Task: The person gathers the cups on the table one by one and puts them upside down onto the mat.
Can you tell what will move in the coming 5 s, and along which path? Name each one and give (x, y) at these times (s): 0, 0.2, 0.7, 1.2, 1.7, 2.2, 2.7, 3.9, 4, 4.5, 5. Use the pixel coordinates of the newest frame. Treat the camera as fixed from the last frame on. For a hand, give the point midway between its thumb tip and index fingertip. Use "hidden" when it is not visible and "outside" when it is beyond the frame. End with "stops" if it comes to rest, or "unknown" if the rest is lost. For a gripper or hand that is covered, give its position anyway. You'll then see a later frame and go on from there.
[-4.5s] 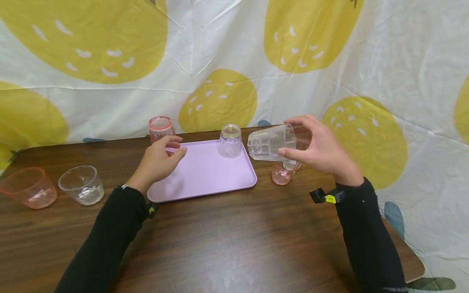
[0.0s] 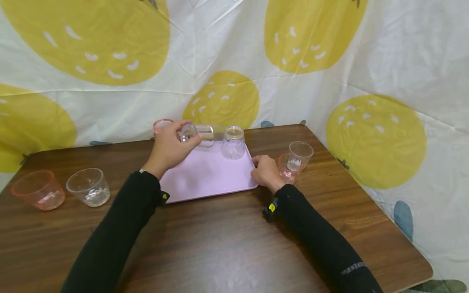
clear faceted tumbler: (202, 137) (198, 135) (196, 136) (201, 140) (202, 144) (202, 147) stops
left hand: (196, 130) (194, 128) (193, 131) (201, 134) (203, 137) (203, 138) (204, 139) (203, 140) (204, 137) (192, 126) (190, 134)
right hand: (249, 164) (249, 164) (249, 164) (249, 164) (249, 165) (249, 165) (249, 164) (249, 164) (250, 164) (248, 164) (258, 148)

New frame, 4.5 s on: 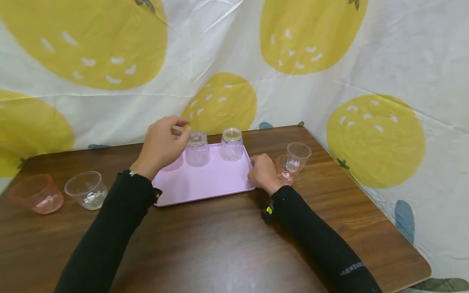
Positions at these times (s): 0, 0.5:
right hand: (247, 166) (256, 150)

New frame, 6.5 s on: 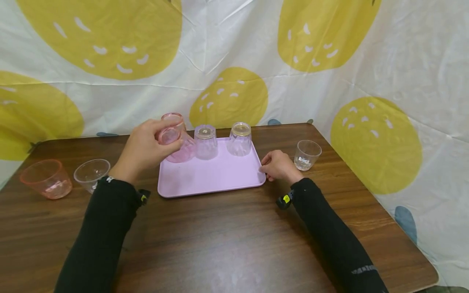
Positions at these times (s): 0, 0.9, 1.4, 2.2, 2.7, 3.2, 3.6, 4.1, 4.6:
small pink tumbler: (177, 145) (175, 161) stops
left hand: (183, 133) (180, 148) (181, 152) (181, 154) (180, 155) (176, 147) (148, 139) (127, 150) (124, 156)

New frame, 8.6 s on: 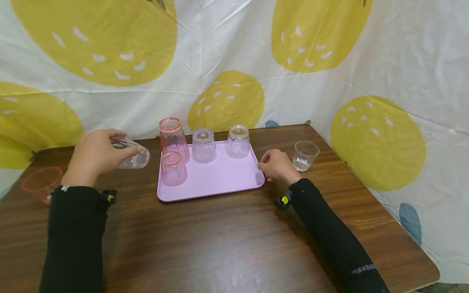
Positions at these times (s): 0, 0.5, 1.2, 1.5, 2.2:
clear wide-rimmed tumbler: (129, 153) (149, 149) (169, 143) (176, 141) (194, 146)
left hand: (140, 143) (154, 140) (165, 134) (171, 133) (187, 138)
right hand: (255, 164) (254, 162) (243, 156) (241, 154) (236, 149)

